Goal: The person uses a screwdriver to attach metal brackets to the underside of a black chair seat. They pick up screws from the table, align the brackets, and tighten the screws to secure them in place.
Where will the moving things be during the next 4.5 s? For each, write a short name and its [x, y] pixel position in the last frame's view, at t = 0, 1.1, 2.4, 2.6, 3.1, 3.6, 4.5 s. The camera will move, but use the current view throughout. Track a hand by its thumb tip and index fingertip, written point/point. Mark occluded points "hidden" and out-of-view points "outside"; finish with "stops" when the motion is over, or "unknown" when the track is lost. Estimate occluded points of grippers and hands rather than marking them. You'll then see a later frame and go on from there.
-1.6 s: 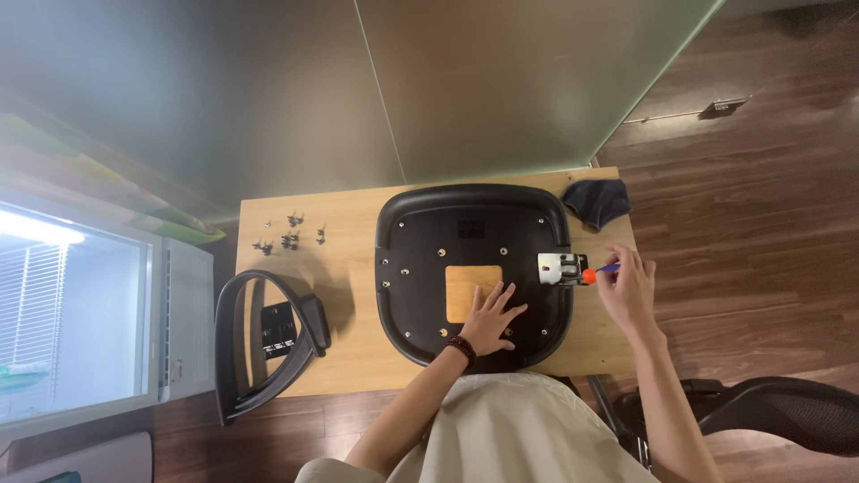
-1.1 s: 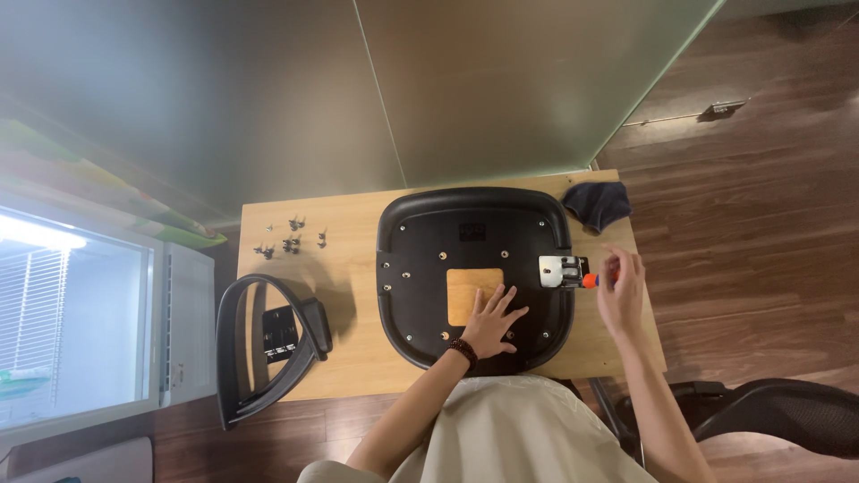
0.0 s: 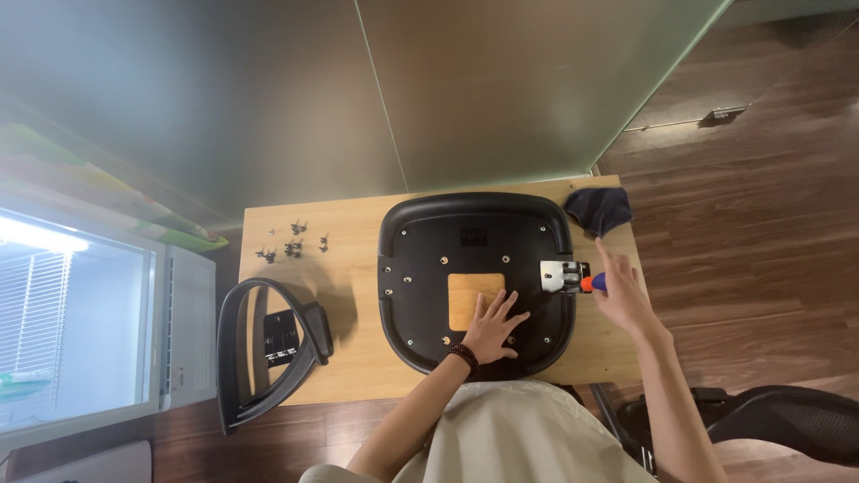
right hand: [592, 294]/[598, 239] [608, 293]/[611, 242] [614, 269]/[641, 237] [608, 288]/[632, 236] [600, 265]/[602, 251] [614, 268]/[639, 240] [606, 264]/[605, 247]

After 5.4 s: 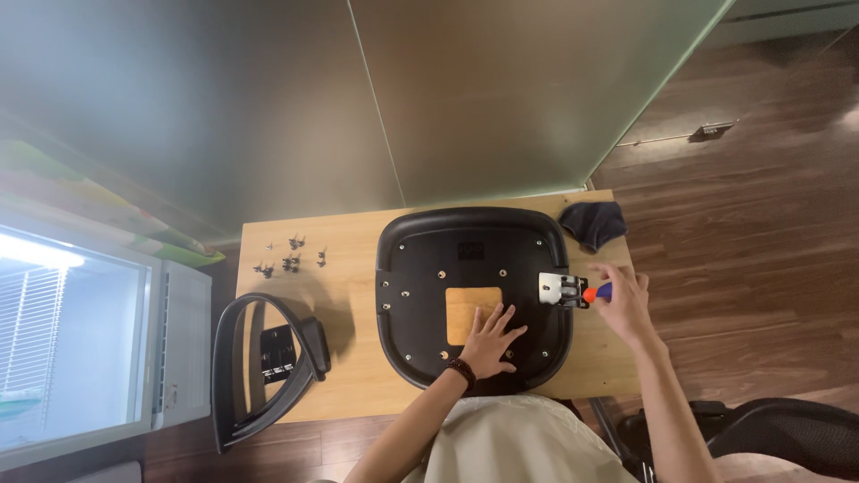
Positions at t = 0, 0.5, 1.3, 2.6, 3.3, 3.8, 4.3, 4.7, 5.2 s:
orange and blue screwdriver: [593, 294] [592, 297] [586, 299] [603, 294] [621, 285] [603, 336] [595, 334] [573, 339] [544, 325]
black metal bracket: [562, 290] [562, 290] [562, 290] [572, 289] [573, 289] [570, 294] [548, 293] [522, 304] [490, 293]
left hand: [515, 370]/[524, 327] [515, 370]/[524, 327] [515, 370]/[525, 327] [563, 311]/[571, 294] [570, 312]/[568, 302] [567, 294]/[569, 295] [386, 253]/[381, 252] [318, 278]/[313, 276] [333, 260]/[333, 257]
right hand: [602, 302]/[592, 268] [612, 281]/[635, 245] [589, 285]/[611, 257] [611, 293]/[614, 271] [635, 275]/[642, 254] [582, 294]/[587, 297] [575, 295]/[581, 299] [549, 298]/[557, 301] [520, 282]/[525, 289]

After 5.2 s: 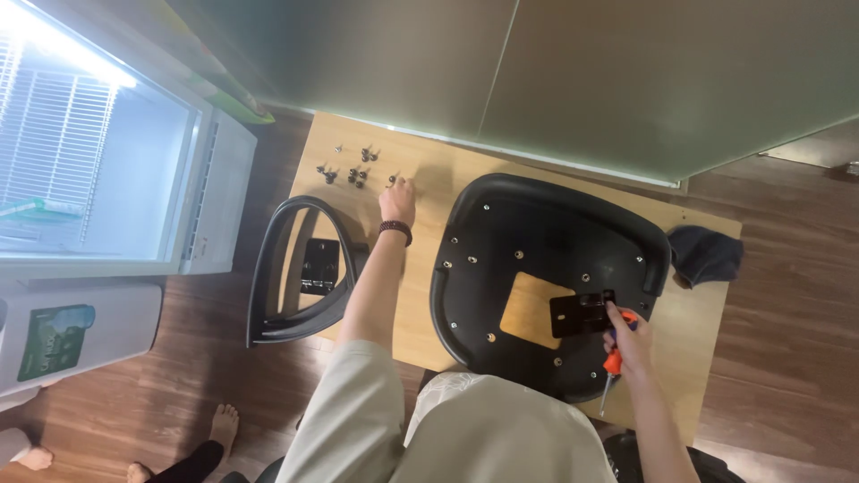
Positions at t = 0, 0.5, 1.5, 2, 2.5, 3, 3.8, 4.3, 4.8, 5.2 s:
orange and blue screwdriver: [615, 360] [580, 343] [498, 324] [507, 319] [502, 329] [501, 337] [503, 339] [503, 341] [504, 340] [496, 335]
black metal bracket: [582, 314] [540, 307] [280, 303] [248, 273] [273, 266] [294, 259] [294, 266] [295, 269] [297, 268] [299, 263]
left hand: [406, 192]/[407, 188] [420, 206]/[418, 199] [294, 295]/[286, 291] [224, 244]/[254, 242] [279, 248]/[295, 253] [297, 238]/[295, 239] [304, 276]/[287, 257] [316, 300]/[296, 267] [304, 253]/[289, 242] [309, 246]/[291, 236]
right hand: [609, 305]/[609, 313] [564, 288]/[563, 294] [462, 286]/[461, 273] [486, 274]/[485, 268] [491, 281]/[490, 275] [494, 287]/[495, 281] [499, 289]/[498, 285] [500, 291]/[499, 286] [501, 291]/[500, 286] [491, 286]/[491, 280]

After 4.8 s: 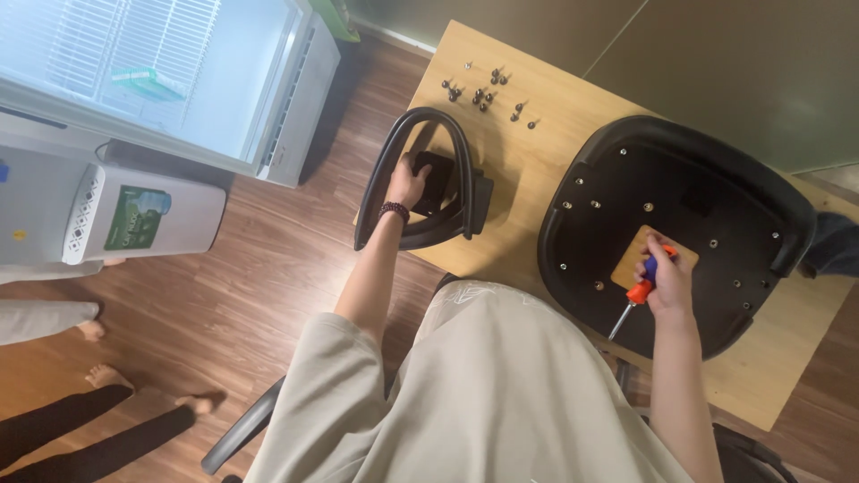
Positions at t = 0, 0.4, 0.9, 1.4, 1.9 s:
orange and blue screwdriver: [640, 290] [635, 283] [657, 260] [635, 243] [550, 226]
left hand: [431, 167]/[416, 153] [439, 161]/[420, 147] [452, 182]/[421, 148] [455, 188]/[424, 150] [448, 181]/[432, 150]
right hand: [651, 238]/[649, 235] [644, 231]/[641, 226] [667, 200]/[664, 186] [636, 185]/[631, 173] [557, 190]/[565, 188]

